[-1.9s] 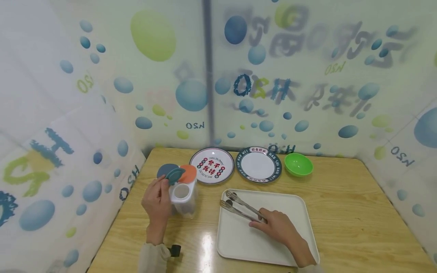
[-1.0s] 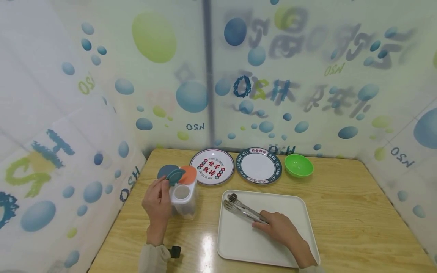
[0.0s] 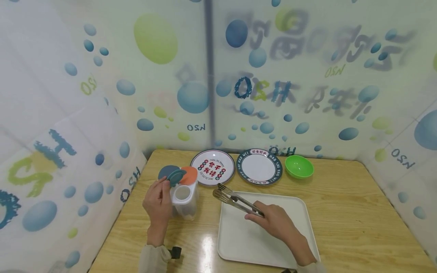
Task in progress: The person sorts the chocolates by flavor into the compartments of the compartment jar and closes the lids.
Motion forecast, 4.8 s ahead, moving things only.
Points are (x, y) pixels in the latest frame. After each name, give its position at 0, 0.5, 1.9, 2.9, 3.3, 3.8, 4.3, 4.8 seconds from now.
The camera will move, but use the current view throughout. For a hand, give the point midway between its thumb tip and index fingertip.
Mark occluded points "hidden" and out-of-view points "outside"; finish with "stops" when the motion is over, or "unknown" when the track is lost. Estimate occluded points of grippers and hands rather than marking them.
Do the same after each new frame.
metal tongs: (244, 205) (228, 199) (227, 197) (251, 207) (252, 210) (253, 210) (250, 205) (235, 195)
small dark chocolate: (220, 191) (203, 187) hidden hidden hidden hidden hidden hidden
small dark chocolate: (234, 198) (234, 198) (234, 198) (234, 198) (234, 198) (234, 197) (230, 191) (213, 180)
right hand: (247, 217) (233, 212) (229, 208) (252, 218) (255, 221) (255, 220) (252, 217) (239, 209)

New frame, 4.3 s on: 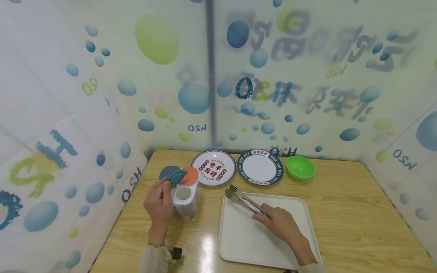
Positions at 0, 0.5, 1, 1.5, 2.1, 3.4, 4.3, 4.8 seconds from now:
metal tongs: (251, 206) (236, 195) (213, 198) (212, 201) (228, 199) (315, 211) (345, 223) (346, 225)
small dark chocolate: (231, 192) (214, 181) (188, 186) hidden hidden hidden hidden hidden
right hand: (253, 217) (241, 210) (221, 211) (218, 212) (231, 210) (309, 218) (344, 233) (346, 234)

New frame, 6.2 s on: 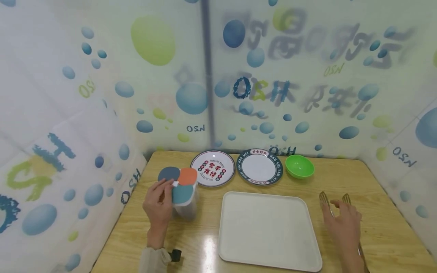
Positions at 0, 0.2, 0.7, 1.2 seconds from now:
right hand: (324, 203) (294, 193) (206, 187) (180, 183)

